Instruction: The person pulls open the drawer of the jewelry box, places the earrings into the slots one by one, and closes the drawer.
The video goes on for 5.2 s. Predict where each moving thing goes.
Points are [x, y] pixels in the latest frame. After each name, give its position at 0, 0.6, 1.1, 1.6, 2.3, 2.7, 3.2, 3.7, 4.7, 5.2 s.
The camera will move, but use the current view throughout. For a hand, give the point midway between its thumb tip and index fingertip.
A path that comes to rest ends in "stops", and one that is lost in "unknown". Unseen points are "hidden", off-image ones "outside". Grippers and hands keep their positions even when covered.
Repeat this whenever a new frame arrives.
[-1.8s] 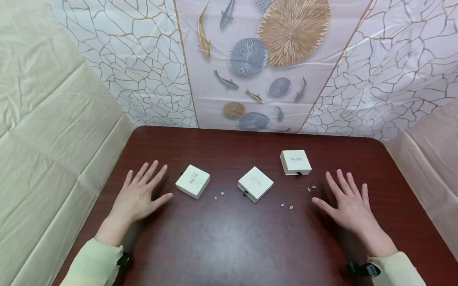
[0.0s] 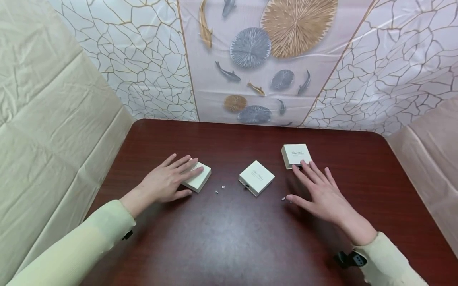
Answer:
cream jewelry box with sliding drawer: [196, 176] [197, 176] [197, 175] [196, 172] [196, 166] [196, 166] [196, 166] [195, 162] stops
left hand: [201, 180] [204, 180] [206, 178] [206, 174] [208, 167] [208, 171] [208, 170] [207, 162] [199, 164] [203, 165]
right hand: [293, 181] [288, 186] [287, 191] [287, 194] stops

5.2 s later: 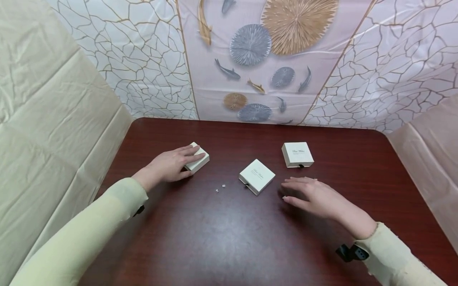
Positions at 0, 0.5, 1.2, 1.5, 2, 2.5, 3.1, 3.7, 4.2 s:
left hand: [203, 163] [206, 159] [210, 162] [206, 161] [211, 161] [210, 155] [208, 147] [199, 162] [208, 162]
right hand: [287, 191] [283, 190] [284, 189] [284, 189] [283, 189] [276, 188] stops

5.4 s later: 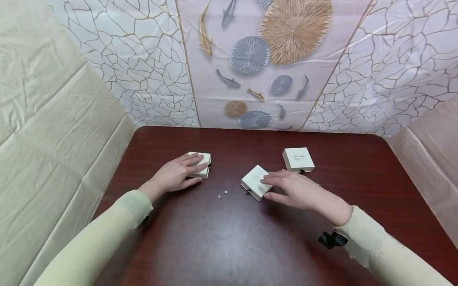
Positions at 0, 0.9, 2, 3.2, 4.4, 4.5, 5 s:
right hand: [267, 188] [243, 172] [221, 164] [219, 165] [217, 164] [218, 164] [222, 163]

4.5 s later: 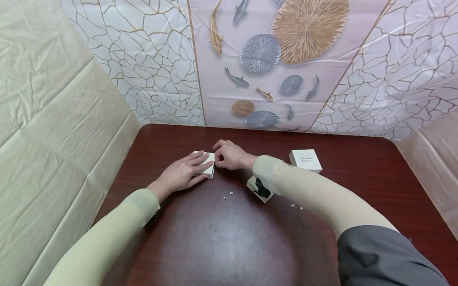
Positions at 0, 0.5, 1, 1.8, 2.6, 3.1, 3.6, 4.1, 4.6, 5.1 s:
right hand: [224, 164] [228, 164] [233, 164] [240, 165] [239, 169] [236, 184] [232, 195] [230, 195] stops

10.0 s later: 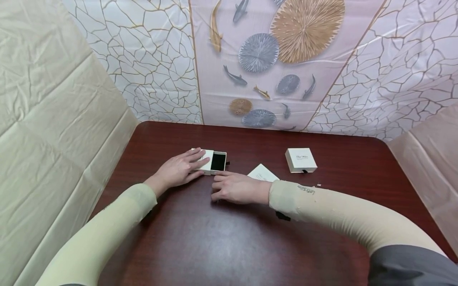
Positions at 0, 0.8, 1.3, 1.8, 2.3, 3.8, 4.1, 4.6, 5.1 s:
small silver stud earring: [222, 199] [222, 199] [222, 199] [222, 198] hidden [223, 161] stops
right hand: [222, 197] [232, 195] [230, 196] [226, 196] [226, 196] [229, 160] stops

